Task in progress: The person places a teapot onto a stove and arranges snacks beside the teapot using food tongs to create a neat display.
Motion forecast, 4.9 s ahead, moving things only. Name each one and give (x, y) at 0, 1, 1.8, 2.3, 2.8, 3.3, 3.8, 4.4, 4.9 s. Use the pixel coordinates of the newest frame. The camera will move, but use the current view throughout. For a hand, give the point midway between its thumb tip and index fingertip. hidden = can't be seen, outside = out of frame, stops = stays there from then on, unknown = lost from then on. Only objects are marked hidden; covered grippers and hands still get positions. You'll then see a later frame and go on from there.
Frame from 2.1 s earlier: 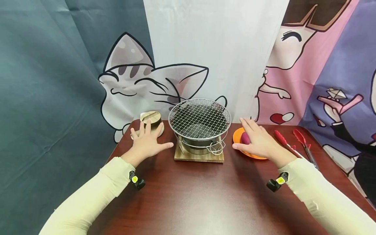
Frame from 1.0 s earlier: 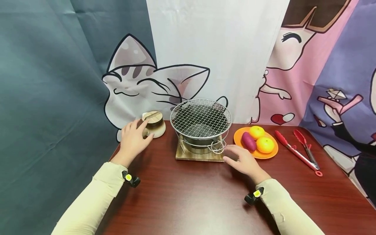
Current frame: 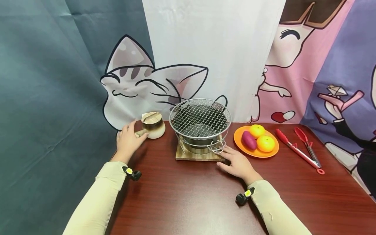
brown and cream ceramic teapot: (153, 125) (153, 125) (153, 125) (153, 125) (153, 123) (152, 118) (150, 112) (152, 107) (157, 101)
left hand: (140, 127) (141, 131) (144, 132) (144, 132) (145, 129) (141, 125) (139, 119) (140, 113) (145, 107)

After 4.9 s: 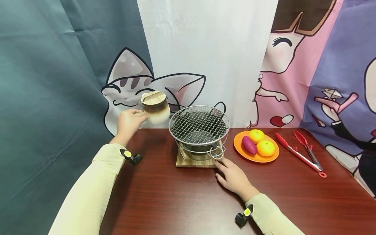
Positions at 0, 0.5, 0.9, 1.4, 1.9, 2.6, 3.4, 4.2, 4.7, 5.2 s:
brown and cream ceramic teapot: (156, 108) (163, 103) (170, 102) (178, 105) (180, 107) (183, 109) stops
left hand: (145, 114) (152, 110) (159, 108) (167, 110) (170, 112) (172, 114) (169, 111) (147, 112) (151, 135) (170, 150)

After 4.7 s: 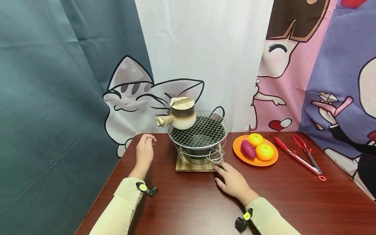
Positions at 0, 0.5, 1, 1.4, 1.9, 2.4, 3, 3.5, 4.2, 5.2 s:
left hand: (151, 139) (170, 154) (180, 162) (185, 167) (189, 169) stops
right hand: (214, 174) (214, 174) (214, 174) (214, 174) (214, 174) (214, 173) (219, 172) (244, 164) (282, 159) (306, 158)

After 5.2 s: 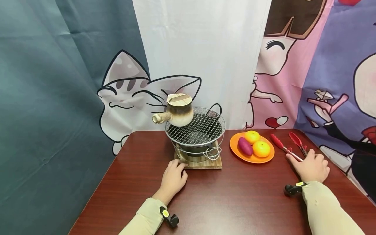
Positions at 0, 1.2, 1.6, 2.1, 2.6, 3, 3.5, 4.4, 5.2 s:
red food tongs: (294, 149) (295, 149) (297, 146) (302, 146) (302, 141) (297, 144) (295, 153) (287, 161) (287, 156)
right hand: (302, 155) (301, 154) (302, 152) (305, 150) (308, 144) (305, 147) (303, 155) (293, 162) (294, 159)

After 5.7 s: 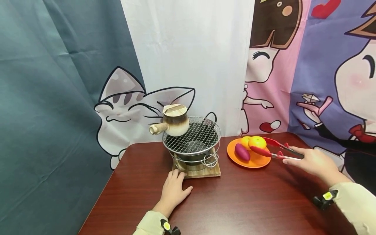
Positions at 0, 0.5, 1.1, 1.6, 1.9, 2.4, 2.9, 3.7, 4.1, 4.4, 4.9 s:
red food tongs: (280, 150) (275, 139) (268, 129) (262, 125) (256, 125) (243, 123) (234, 122) (222, 123) (219, 123) stops
orange: (257, 144) (252, 133) (245, 124) (239, 119) (234, 119) (222, 117) (214, 118) (203, 121) (200, 120) stops
right hand: (289, 154) (284, 142) (276, 132) (269, 127) (262, 126) (249, 124) (239, 123) (227, 125) (224, 125) stops

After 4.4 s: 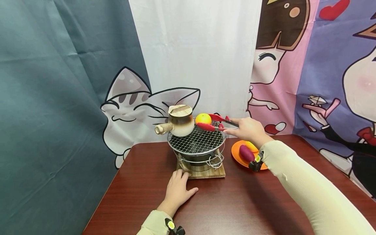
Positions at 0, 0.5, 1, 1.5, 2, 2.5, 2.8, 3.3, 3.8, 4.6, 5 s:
red food tongs: (223, 124) (222, 124) (229, 121) (253, 120) (268, 128) (272, 138) (270, 143) (269, 149) (269, 149) (272, 138) (266, 132)
orange: (251, 146) (251, 146) (251, 146) (251, 146) (251, 146) (251, 146) (251, 146) (251, 146) (254, 144) (255, 133) (249, 128)
right hand: (227, 125) (227, 126) (236, 122) (260, 123) (277, 132) (280, 143) (279, 148) (277, 152) (276, 154) (278, 142) (274, 136)

